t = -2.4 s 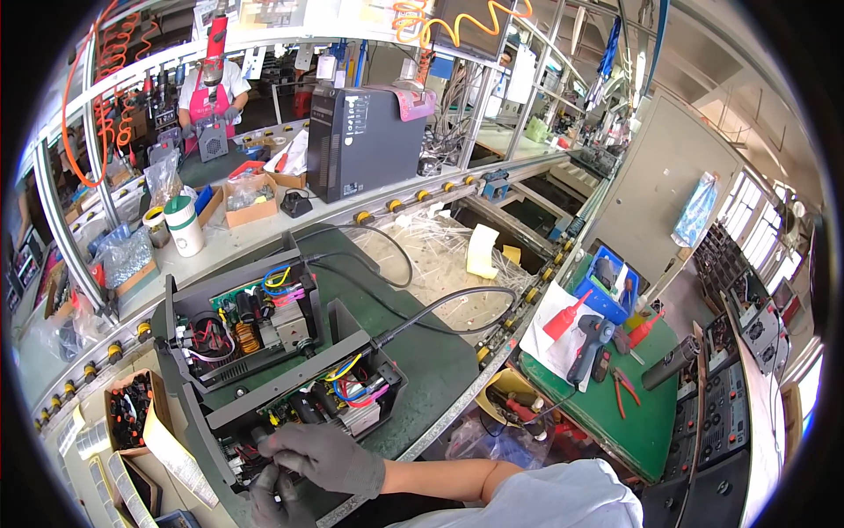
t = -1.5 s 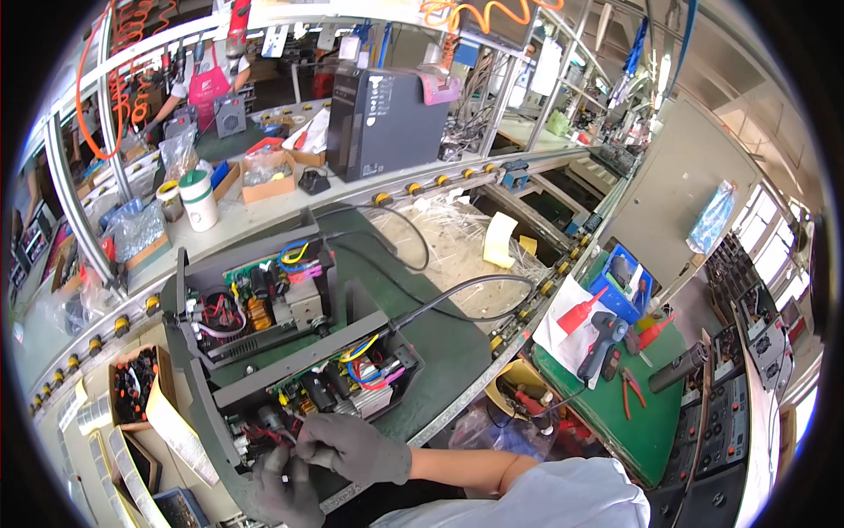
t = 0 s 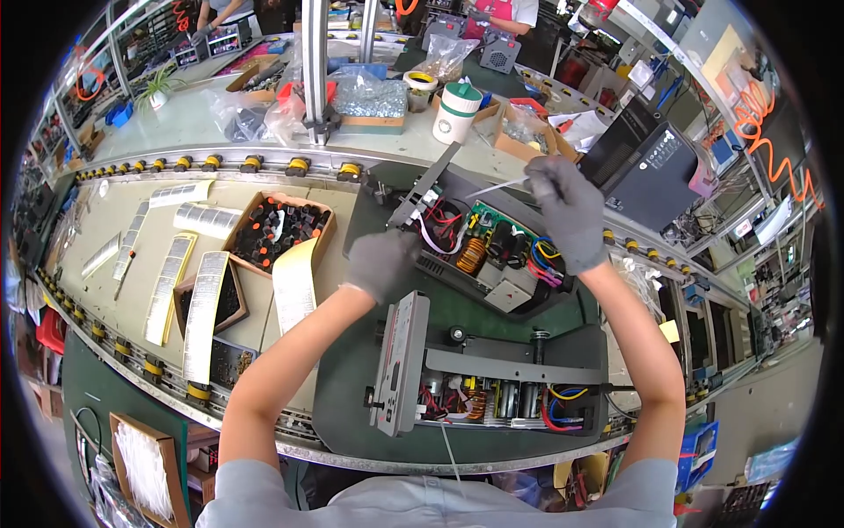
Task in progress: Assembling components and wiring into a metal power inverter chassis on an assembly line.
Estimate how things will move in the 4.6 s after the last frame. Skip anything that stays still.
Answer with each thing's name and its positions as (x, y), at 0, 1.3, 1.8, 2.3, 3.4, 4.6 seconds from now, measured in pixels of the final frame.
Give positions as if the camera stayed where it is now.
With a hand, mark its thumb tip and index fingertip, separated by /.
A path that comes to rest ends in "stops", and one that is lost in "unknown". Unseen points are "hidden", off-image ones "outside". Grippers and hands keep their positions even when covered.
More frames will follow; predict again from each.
red-handled cutting pliers: outside outside outside outside outside (633, 519)
white cable tie: (498, 186) (473, 200) (466, 210) (459, 221) hidden hidden
left hand: (410, 245)/(404, 241) (426, 237)/(435, 240) (411, 240)/(411, 241) (454, 223)/(449, 213) (432, 223)/(429, 206) (413, 222)/(423, 202)
right hand: (538, 176)/(540, 168) (495, 185)/(493, 179) (459, 227)/(459, 221) (472, 218)/(463, 204) (446, 220)/(445, 209) outside

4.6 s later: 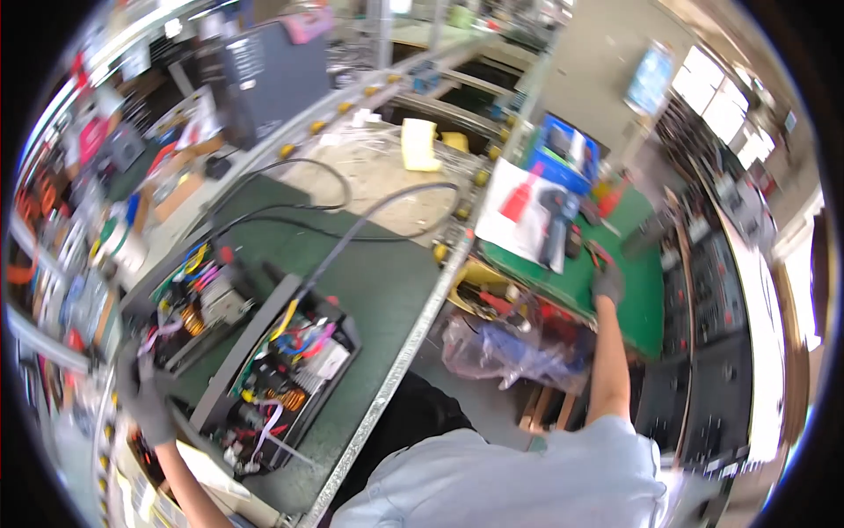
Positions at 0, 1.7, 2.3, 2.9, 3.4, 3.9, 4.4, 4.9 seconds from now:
open metal inverter chassis: (277, 380) (277, 380) (277, 380) (277, 380) (277, 380) (290, 383) (244, 437) (214, 481)
open metal inverter chassis: (191, 304) (179, 311) (171, 334) (180, 320) stops
red-handled cutting pliers: (597, 255) (162, 302) (161, 323) (237, 410) (275, 399) (627, 238) (612, 249) (588, 265)
white cable tie: (290, 449) (290, 449) (290, 449) (319, 446) (277, 501) hidden hidden hidden
white cable tie: hidden (173, 329) (174, 356) hidden hidden hidden hidden hidden
dark green conveyor pallet: (303, 317) (303, 317) (303, 317) (303, 317) (303, 317) (303, 317) (276, 356) (247, 384)
left hand: (143, 357)/(136, 339) (184, 344)/(179, 330) (161, 356)/(161, 351) (322, 457)/(310, 435) (284, 482)/(279, 472) (340, 264)/(315, 242) (279, 358)/(262, 360) (243, 431)/(225, 432)
right hand: (599, 271)/(606, 268) (192, 263)/(166, 254) (174, 292)/(170, 292) (242, 400)/(235, 410) (292, 364)/(267, 360) (625, 244)/(642, 235) (591, 215)/(602, 206) (342, 252)/(342, 254)

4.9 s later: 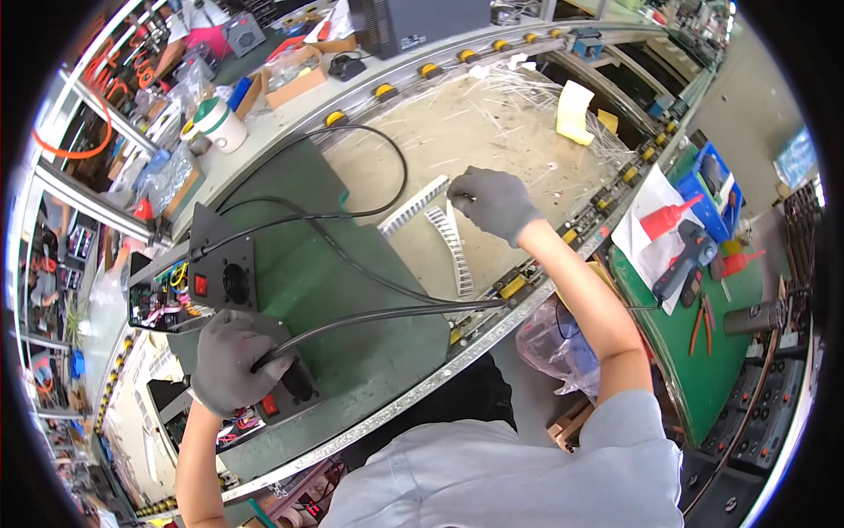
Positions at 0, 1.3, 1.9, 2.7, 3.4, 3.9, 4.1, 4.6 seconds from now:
open metal inverter chassis: (191, 280) (191, 280) (191, 280) (191, 280) (193, 293) stops
narrow strip of printed labels: (452, 247) (290, 188) (262, 199) (238, 204) (260, 224) (250, 235) (245, 236) (243, 240)
dark green conveyor pallet: (310, 297) (263, 292) stops
left hand: (284, 364)/(263, 360) (261, 199)/(243, 175) (233, 197)/(228, 193) (215, 205)/(227, 208) (190, 244)/(194, 225) stops
right hand: (458, 196)/(458, 197) (262, 172)/(266, 170) (237, 185)/(230, 175) (220, 194)/(220, 191) (220, 220)/(223, 222) (209, 230)/(211, 234) stops

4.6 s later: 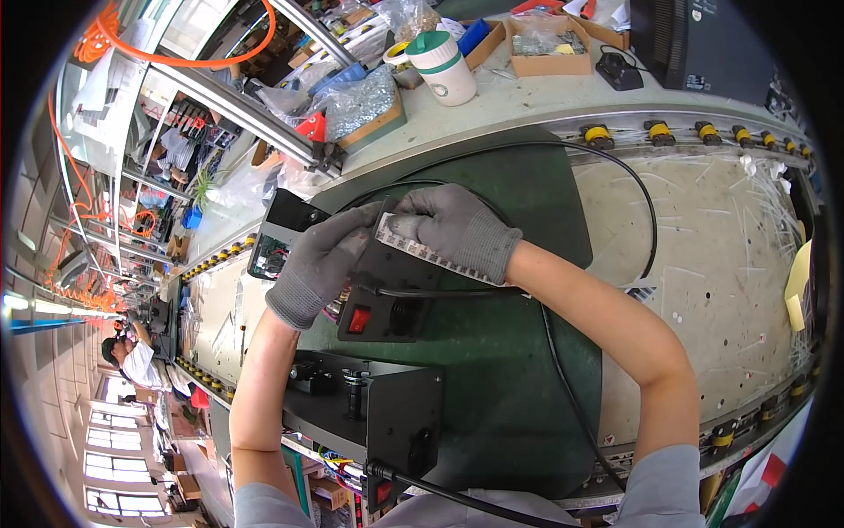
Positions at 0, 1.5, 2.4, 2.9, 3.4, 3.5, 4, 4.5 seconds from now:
narrow strip of printed labels: (442, 259) (439, 442) (425, 410) (419, 409) stops
left hand: (365, 239)/(376, 214) (399, 419)/(392, 408) (387, 480)/(371, 391) stops
right hand: (396, 223)/(399, 226) (406, 409)/(396, 394) (392, 399)/(398, 395) (385, 399)/(398, 395) (381, 400)/(393, 395) stops

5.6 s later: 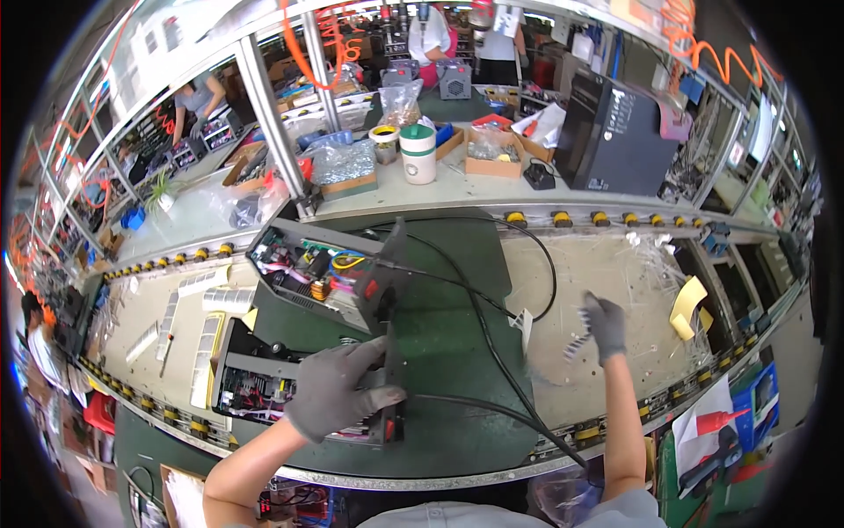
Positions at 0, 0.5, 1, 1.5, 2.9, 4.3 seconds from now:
open metal inverter chassis: (297, 389) (389, 391) (482, 378) (512, 376) (510, 378) (474, 382)
open metal inverter chassis: (327, 271) (327, 271) (327, 271) (484, 265) (461, 273) (458, 270)
dark green conveyor pallet: (402, 337) (413, 354) (444, 343) (475, 325) (450, 330) (450, 330)
left hand: (406, 399)/(388, 339) (398, 412)/(373, 343) (346, 386)/(356, 359) (405, 274)/(410, 266) (327, 295)/(331, 287) (396, 281)/(409, 272)
right hand: (582, 305)/(579, 312) (601, 338)/(601, 329) (611, 279)/(605, 265) (568, 226)/(577, 214) (426, 420)/(414, 422) (615, 250)/(618, 238)

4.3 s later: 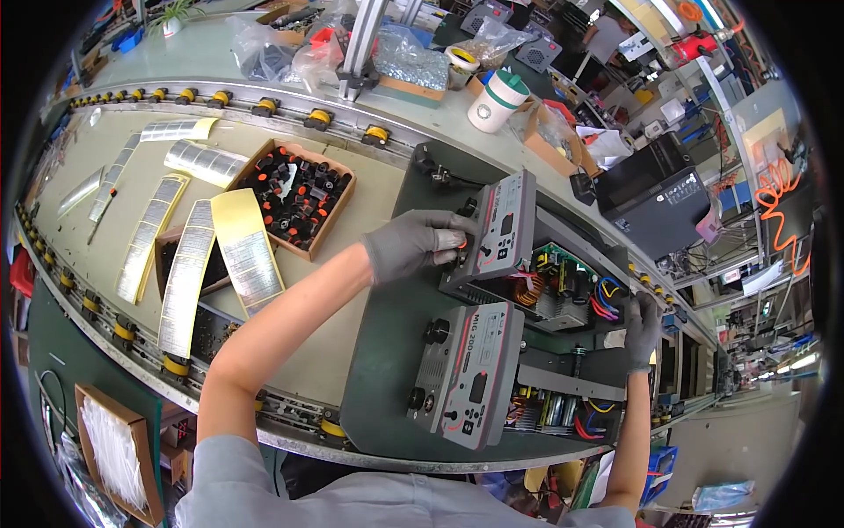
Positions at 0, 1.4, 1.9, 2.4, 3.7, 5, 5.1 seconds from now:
open metal inverter chassis: (525, 385) (525, 385) (525, 385) (518, 380) (519, 379) (487, 372) (487, 372)
black knob with orange cap: (463, 244) (482, 247) (478, 246) (478, 246) (478, 246) hidden hidden
black knob with orange cap: hidden hidden (407, 250) (418, 322) (445, 400) (387, 377) (387, 377)
left hand: (462, 237)/(475, 231) (479, 247)/(491, 243) (421, 234)/(436, 226) (401, 330)/(419, 304) (439, 406)/(449, 389) (416, 302)/(419, 263) (477, 278)/(476, 236)
right hand: (637, 304)/(643, 295) (637, 302)/(635, 293) (634, 297)/(633, 288) (628, 292)/(630, 283) (629, 289)/(632, 279) (675, 367)/(684, 361) (659, 435)/(670, 435)

